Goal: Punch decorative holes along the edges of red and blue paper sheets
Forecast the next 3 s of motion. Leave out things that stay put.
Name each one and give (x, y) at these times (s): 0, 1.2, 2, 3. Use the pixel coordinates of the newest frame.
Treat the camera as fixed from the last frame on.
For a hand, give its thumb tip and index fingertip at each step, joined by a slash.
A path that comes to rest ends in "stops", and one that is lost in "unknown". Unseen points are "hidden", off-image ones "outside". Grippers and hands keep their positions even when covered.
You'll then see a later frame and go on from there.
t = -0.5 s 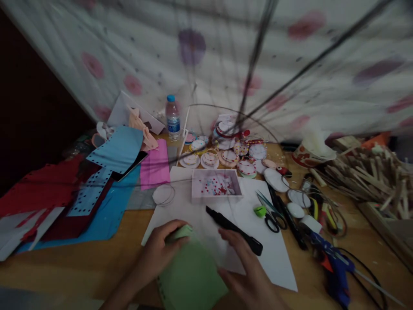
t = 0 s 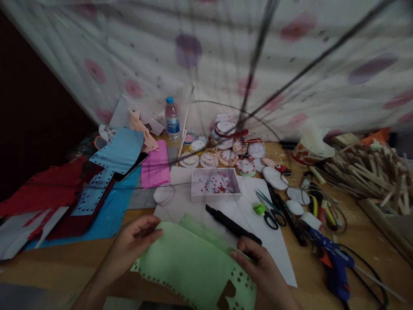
green punched sheet with large cutout: (194, 265) (233, 257) (225, 261) (195, 264)
green sheet with holes along the edge: (203, 232) hidden (113, 230) (113, 230)
black utility knife: (233, 226) (255, 227) (279, 236) (279, 236)
shallow white box of confetti: (216, 184) (216, 184) (204, 211) (203, 218)
small green paper punch: (259, 209) (259, 209) (259, 209) (248, 207)
right hand: (232, 250)/(244, 263) (263, 242)/(255, 241) (260, 251)/(253, 247) (247, 213)/(241, 203)

